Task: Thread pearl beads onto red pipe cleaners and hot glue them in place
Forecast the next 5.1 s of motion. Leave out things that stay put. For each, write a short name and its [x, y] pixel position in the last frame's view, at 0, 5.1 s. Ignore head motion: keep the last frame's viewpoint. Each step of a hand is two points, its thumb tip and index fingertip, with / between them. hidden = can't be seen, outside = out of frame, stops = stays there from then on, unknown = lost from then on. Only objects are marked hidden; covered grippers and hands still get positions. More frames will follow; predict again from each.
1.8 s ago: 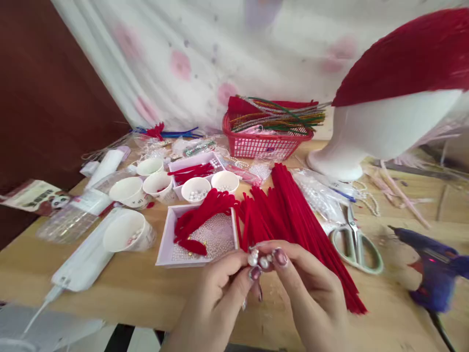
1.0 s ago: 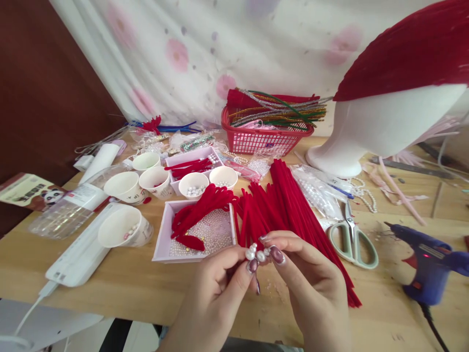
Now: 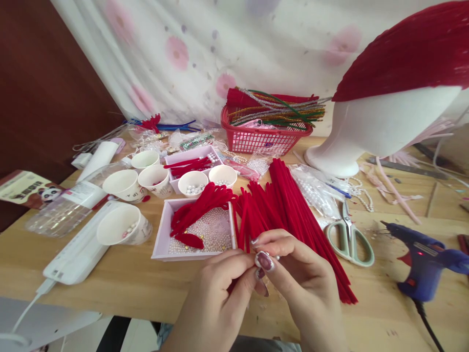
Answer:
red pipe cleaner with pearl beads: [254, 261] [240, 255]
left hand: [257, 258]/[268, 296] [213, 244]/[244, 236]

